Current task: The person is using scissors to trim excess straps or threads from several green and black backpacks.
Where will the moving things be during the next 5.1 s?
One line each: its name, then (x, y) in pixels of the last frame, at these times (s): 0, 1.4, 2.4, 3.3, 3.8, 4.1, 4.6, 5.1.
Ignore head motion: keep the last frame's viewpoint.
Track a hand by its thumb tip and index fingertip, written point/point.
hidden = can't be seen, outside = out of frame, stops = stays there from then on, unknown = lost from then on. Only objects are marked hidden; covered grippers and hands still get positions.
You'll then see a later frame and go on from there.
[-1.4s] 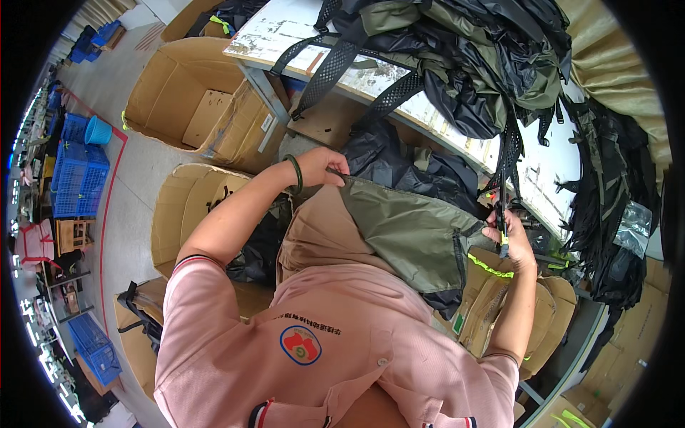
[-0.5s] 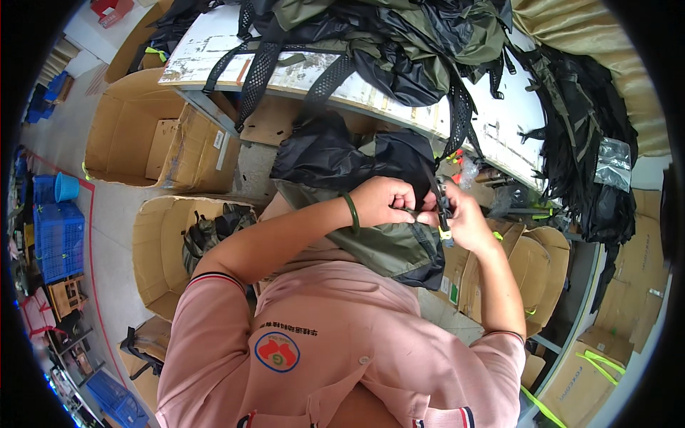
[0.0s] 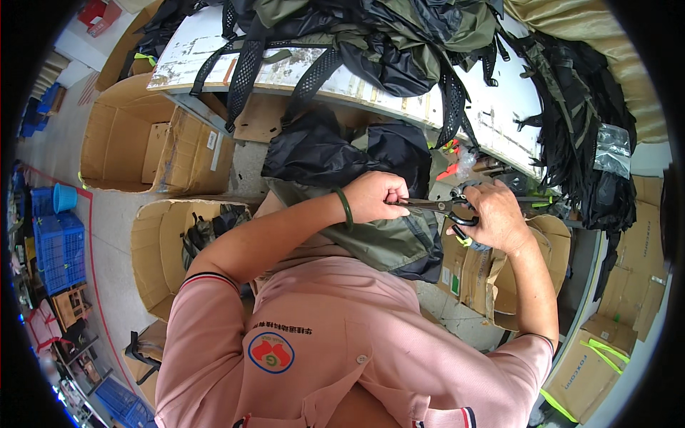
black scissors with yellow-green tape: (442, 207) (415, 226) (368, 212) (362, 199) (366, 205) (400, 196) (348, 167) (346, 166)
green and black backpack: (359, 198) (340, 177) (324, 181) (323, 188) (323, 191) (319, 180) (289, 153) (285, 152)
left hand: (403, 216)/(400, 208) (217, 184)/(218, 180) (314, 177)/(314, 157) (325, 193)/(322, 177) (323, 196)/(320, 180) (312, 151)/(306, 138) (204, 109)/(196, 108) (185, 126)/(180, 125)
right hand: (459, 230)/(478, 208) (389, 237)/(404, 223) (352, 221)/(363, 211) (353, 226)/(386, 210) (359, 229)/(388, 217) (374, 216)/(388, 199) (334, 183)/(344, 169) (332, 181)/(339, 170)

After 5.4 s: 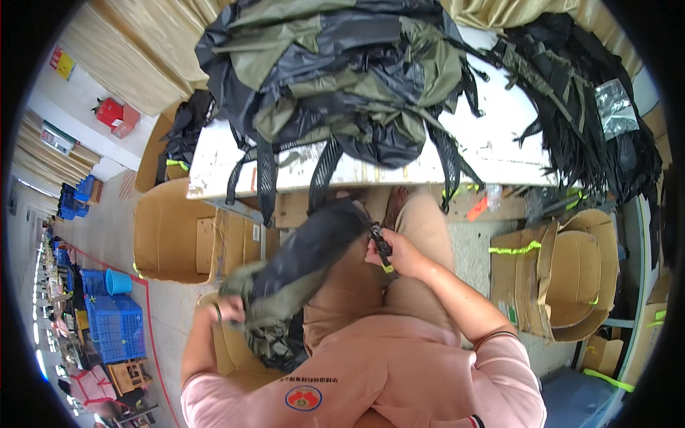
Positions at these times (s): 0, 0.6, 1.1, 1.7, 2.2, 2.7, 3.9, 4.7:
black scissors with yellow-green tape: (379, 241) (367, 235) (429, 222) (462, 260) (454, 269) (524, 248) (490, 228) (387, 262)
green and black backpack: (294, 267) (278, 343) stops
green and black backpack: (321, 53) (321, 53) (324, 44) (416, 194) (407, 234) (381, 272) (380, 291) (371, 296)
left hand: (243, 321)/(241, 314) (220, 118)/(215, 96) (294, 99)/(283, 96) (439, 266)/(452, 243) (382, 207)/(379, 191) (253, 282)/(242, 274) (340, 279)/(328, 269) (350, 279)/(337, 268)
right hand: (369, 258)/(374, 246) (353, 248)/(360, 237) (399, 245)/(408, 230) (435, 273)/(449, 264) (441, 282)/(452, 278) (512, 262)/(519, 254) (487, 243)/(495, 228) (403, 288)/(414, 254)

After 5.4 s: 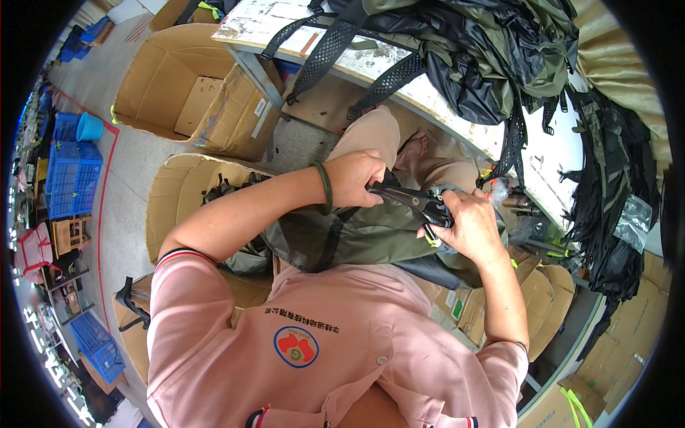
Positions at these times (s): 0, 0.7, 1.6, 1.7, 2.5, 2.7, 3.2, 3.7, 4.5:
black scissors with yellow-green tape: (420, 204) (450, 207) (436, 249) (432, 248) (484, 252) (480, 258) (466, 259) (465, 263) (476, 267)
green and black backpack: (369, 233) (373, 230) (409, 198) (407, 197) (401, 194) stops
left hand: (376, 206)/(369, 185) (378, 200)/(369, 180) (355, 235)/(376, 219) (350, 232)/(370, 216) (416, 256)/(423, 248) (421, 249)/(427, 244) (425, 255)/(427, 248) stops
right hand: (424, 235)/(451, 211) (443, 225)/(465, 213) (438, 260)/(452, 249) (436, 258)/(448, 248) (459, 266)/(472, 260) (456, 270)/(469, 264) (457, 280)/(481, 267) (474, 287)/(491, 272) (462, 283)/(483, 271)

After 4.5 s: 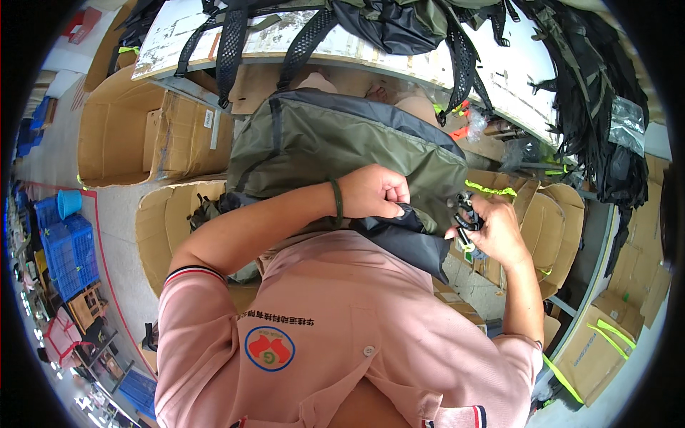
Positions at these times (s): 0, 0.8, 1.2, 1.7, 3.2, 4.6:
black scissors with yellow-green tape: (462, 212) (452, 206) (443, 181) (377, 164) (435, 61) (540, 162)
green and black backpack: (348, 158) (339, 163) (332, 170) (327, 183) (301, 188) (223, 252)
green and black backpack: hidden hidden hidden hidden outside (445, 17)
left hand: (401, 217)/(403, 211) (268, 197)/(266, 175) (299, 190)/(304, 174) (320, 195)/(330, 177) (225, 273)/(229, 265) unknown
right hand: (452, 234)/(472, 215) (442, 211)/(451, 208) (433, 189)/(451, 175) (407, 172)/(413, 147) (418, 81)/(435, 72) (527, 142)/(533, 136)

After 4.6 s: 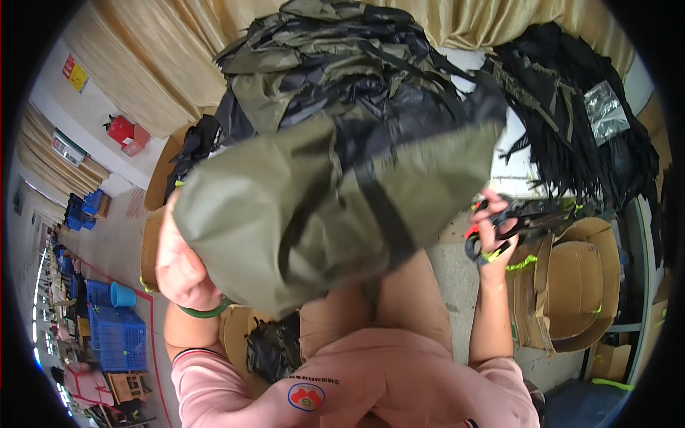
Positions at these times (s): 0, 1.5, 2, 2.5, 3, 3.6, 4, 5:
black scissors with yellow-green tape: (501, 227) (467, 278) (438, 259) (467, 251) (413, 262) (385, 290) (388, 290) (385, 281)
green and black backpack: (337, 198) (360, 284) (353, 285) (366, 293) (350, 306) (351, 305) (363, 303) (356, 300)
left hand: (191, 256)/(206, 176) (295, 277)/(283, 270) (289, 280)/(278, 275) (307, 289)/(304, 279) (318, 297)/(310, 288) (326, 295)/(333, 283) (327, 297)/(329, 287) (339, 289)/(338, 280)
right hand: (483, 218)/(488, 210) (451, 287)/(458, 278) (426, 270)/(430, 259) (455, 267)/(461, 259) (413, 280)/(426, 258) (393, 307)/(405, 285) (383, 310)/(398, 286) (390, 300)/(406, 280)

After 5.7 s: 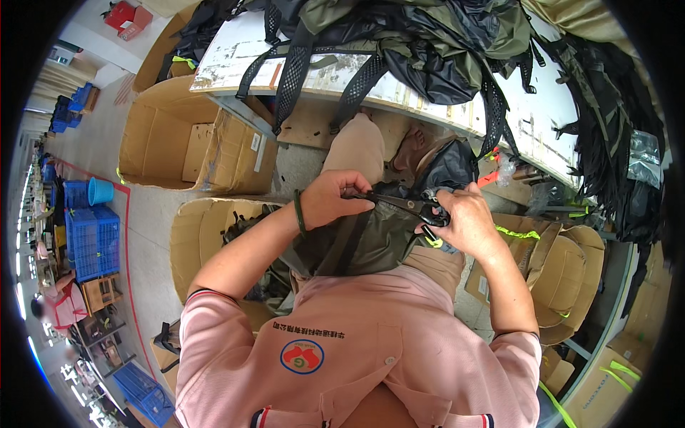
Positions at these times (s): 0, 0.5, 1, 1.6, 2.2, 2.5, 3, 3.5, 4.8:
black scissors with yellow-green tape: (415, 207) (472, 210) (500, 212) (497, 205) (480, 239) (484, 243) (479, 242) (478, 246) (462, 102)
green and black backpack: (375, 227) (348, 191) (362, 204) (371, 194) (415, 190) (424, 196) (423, 193) (418, 193) (249, 261)
left hand: (370, 208)/(369, 198) (332, 136)/(332, 133) (320, 146)/(320, 143) (325, 135)/(322, 132) (439, 244)/(453, 231) (436, 234)/(443, 229) (439, 237)/(445, 232) (438, 239)/(445, 236) (313, 131)/(316, 116)
right hand: (428, 228)/(445, 211) (459, 225)/(467, 204) (482, 225)/(492, 215) (490, 217)/(490, 206) (465, 243)/(476, 233) (468, 252)/(487, 246) (478, 262)/(497, 248) (475, 265)/(493, 253) (441, 107)/(454, 105)

